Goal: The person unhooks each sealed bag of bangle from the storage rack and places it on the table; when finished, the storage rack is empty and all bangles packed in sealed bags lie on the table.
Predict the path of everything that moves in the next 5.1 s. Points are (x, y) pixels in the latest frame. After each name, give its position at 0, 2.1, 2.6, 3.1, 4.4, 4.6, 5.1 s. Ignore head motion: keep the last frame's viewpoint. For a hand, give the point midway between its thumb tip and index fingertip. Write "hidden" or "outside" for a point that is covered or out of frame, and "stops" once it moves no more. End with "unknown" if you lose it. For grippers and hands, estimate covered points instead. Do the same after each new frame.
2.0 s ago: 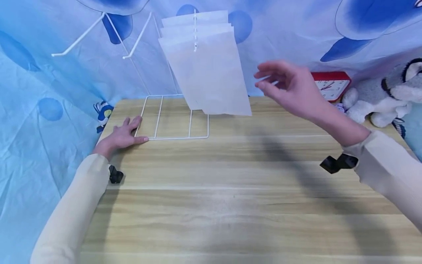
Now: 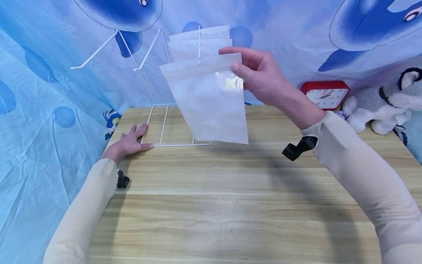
sealed bag with white bangle: (210, 100) hidden (355, 165) (348, 172) (348, 174) (348, 174) (333, 175)

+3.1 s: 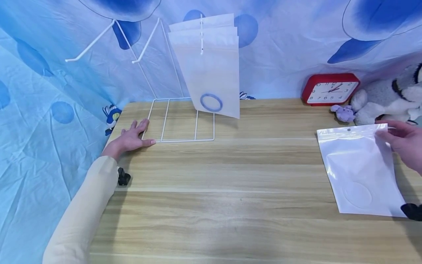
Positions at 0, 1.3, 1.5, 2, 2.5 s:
sealed bag with white bangle: (359, 171) (358, 172) (358, 173) (349, 177) (349, 177)
right hand: (377, 126) (373, 137) (375, 138) (327, 112) (255, 62)

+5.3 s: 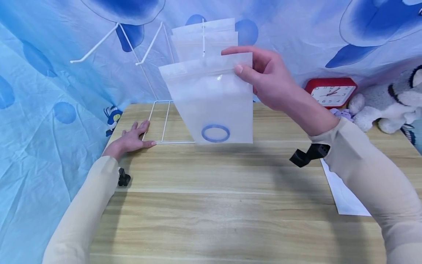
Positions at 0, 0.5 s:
sealed bag with blue bangle: (214, 100) (256, 116)
right hand: (227, 59) (275, 77)

